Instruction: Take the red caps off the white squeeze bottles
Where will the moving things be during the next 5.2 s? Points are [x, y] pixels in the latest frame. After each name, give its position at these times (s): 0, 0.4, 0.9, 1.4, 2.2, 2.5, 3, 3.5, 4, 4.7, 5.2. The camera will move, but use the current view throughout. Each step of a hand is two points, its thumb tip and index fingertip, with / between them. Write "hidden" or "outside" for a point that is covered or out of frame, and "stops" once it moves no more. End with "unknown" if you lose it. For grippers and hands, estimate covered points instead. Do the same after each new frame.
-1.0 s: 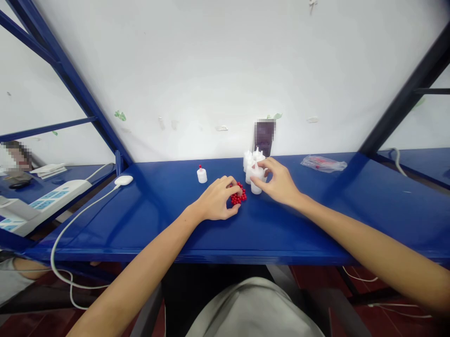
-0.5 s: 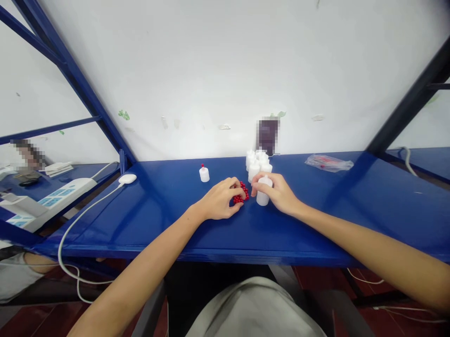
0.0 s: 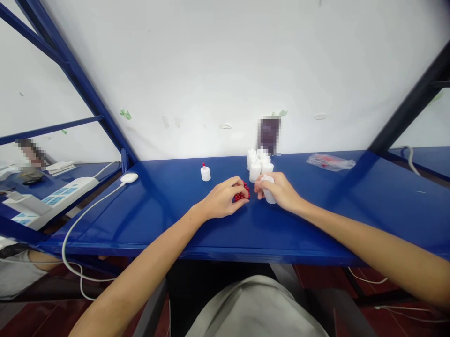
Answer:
stack of white nozzle lids: [269, 190] [260, 191] [260, 191] [261, 197] [269, 183] [263, 187] [261, 188] [258, 188] [255, 192] [255, 186] [257, 185]
left hand: [248, 200]/[248, 199] [246, 182]/[245, 179] [252, 191]/[258, 187] [256, 193]/[261, 192] [204, 163]/[204, 163] [219, 176]/[220, 173] [234, 204]/[232, 202] [242, 189]/[243, 187] [249, 192]/[251, 189] [198, 154]/[198, 153] [203, 155]/[203, 154]
right hand: [255, 183]/[257, 190] [248, 192]/[251, 195] [251, 191]/[253, 200] [249, 187]/[261, 202] [249, 189]/[262, 187] [259, 176]/[256, 190] [255, 178]/[258, 194] [253, 178]/[255, 194] [246, 185]/[251, 199] [249, 181]/[249, 190] [247, 181]/[248, 188]

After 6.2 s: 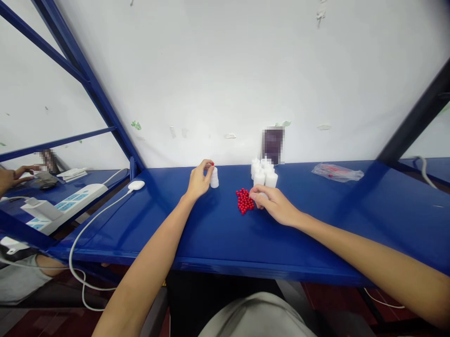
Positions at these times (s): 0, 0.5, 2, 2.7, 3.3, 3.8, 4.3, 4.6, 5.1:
stack of white nozzle lids: [261, 197] [260, 200] hidden hidden hidden hidden [264, 202] [265, 202] [261, 206]
left hand: [213, 168]/[215, 165] [238, 204]/[237, 204] [254, 206]/[256, 206] [254, 204]/[255, 205] [222, 184]/[223, 178] [227, 191]/[228, 191] [244, 215]/[247, 213] [246, 211]/[246, 210] [255, 202]/[254, 203]
right hand: [251, 194]/[252, 201] [253, 191]/[257, 204] [251, 202]/[254, 215] [250, 199]/[251, 211] [258, 193]/[256, 200] [257, 192]/[258, 203] [257, 192]/[262, 208] [259, 191]/[262, 209] [252, 197]/[259, 215]

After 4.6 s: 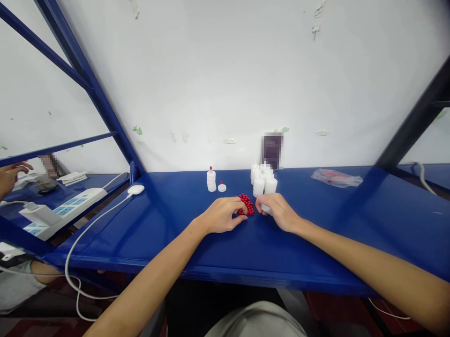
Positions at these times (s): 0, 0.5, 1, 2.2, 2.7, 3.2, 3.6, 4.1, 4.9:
stack of white nozzle lids: [266, 208] [261, 212] [262, 205] [262, 198] [262, 197] hidden hidden hidden hidden
white nozzle lid with red cap: hidden hidden [252, 197] [222, 184] [222, 184] [222, 184] [222, 184] hidden hidden
white nozzle lid with red cap: hidden hidden hidden hidden hidden hidden hidden [229, 172] [221, 181]
left hand: [247, 217]/[247, 216] [255, 208]/[254, 208] [246, 194]/[244, 193] [232, 203]/[239, 198] [237, 195]/[238, 194] [252, 202]/[257, 200] [255, 209]/[259, 208] [226, 175]/[226, 175] [236, 199]/[239, 197]
right hand: [259, 196]/[262, 215] [252, 203]/[259, 221] [253, 197]/[253, 207] [261, 200]/[256, 199] [258, 199]/[253, 198] [255, 202]/[254, 206] [256, 205]/[253, 209] [257, 194]/[252, 193] [259, 197]/[260, 201]

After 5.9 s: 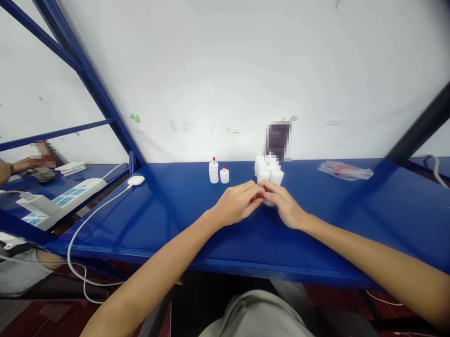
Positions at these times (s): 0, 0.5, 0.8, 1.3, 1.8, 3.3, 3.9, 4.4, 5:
stack of white nozzle lids: hidden hidden hidden hidden [276, 179] [272, 194] [269, 191] [269, 194] [271, 190]
left hand: [263, 200]/[263, 198] [261, 201]/[263, 201] [262, 203]/[262, 202] [258, 197]/[262, 195] [221, 162]/[222, 160] [238, 189]/[245, 186] [246, 182]/[249, 180] [258, 197]/[266, 193] [233, 164]/[232, 164]
right hand: [263, 192]/[258, 198] [262, 196]/[256, 197] [263, 199]/[256, 199] [262, 195]/[254, 190] [284, 163]/[282, 159] [266, 193]/[266, 194] [260, 192]/[260, 195] [260, 193]/[260, 203] [255, 191]/[261, 197]

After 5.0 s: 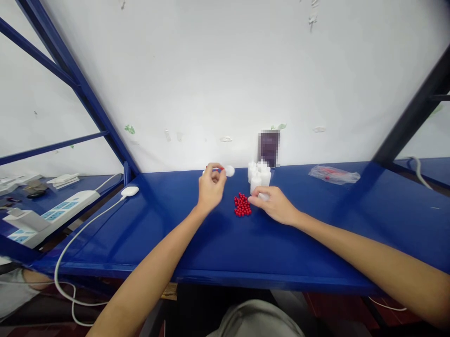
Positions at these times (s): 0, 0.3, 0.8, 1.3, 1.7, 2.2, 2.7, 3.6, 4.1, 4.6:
white nozzle lid with red cap: [229, 170] [215, 168] [217, 172] stops
white nozzle lid with red cap: hidden hidden hidden hidden hidden hidden hidden [244, 200] [208, 194] [207, 193]
left hand: [226, 173]/[225, 172] [214, 168]/[215, 166] [215, 168]/[216, 166] [236, 194]/[241, 193] [231, 198]/[239, 196] [232, 193]/[236, 191] [250, 202]/[255, 201] [240, 198]/[239, 200] [212, 192]/[203, 198] [235, 203]/[240, 199]
right hand: [249, 198]/[255, 204] [250, 203]/[260, 206] [263, 195]/[261, 206] [257, 190]/[254, 201] [255, 193]/[253, 201] [255, 191]/[253, 202] [251, 204]/[256, 208] [252, 199]/[254, 208] [254, 201]/[261, 205] [256, 194]/[256, 203]

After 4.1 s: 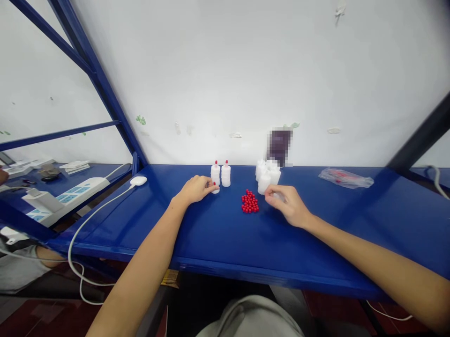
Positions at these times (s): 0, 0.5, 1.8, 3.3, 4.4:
left hand: [219, 187]/[209, 192] [241, 199]/[246, 196] [257, 203]/[258, 202] [243, 201]/[244, 199] [265, 207]/[268, 204]
right hand: [262, 198]/[268, 203] [264, 191]/[263, 200] [259, 199]/[261, 205] [268, 192]/[267, 204] [263, 200]/[261, 209]

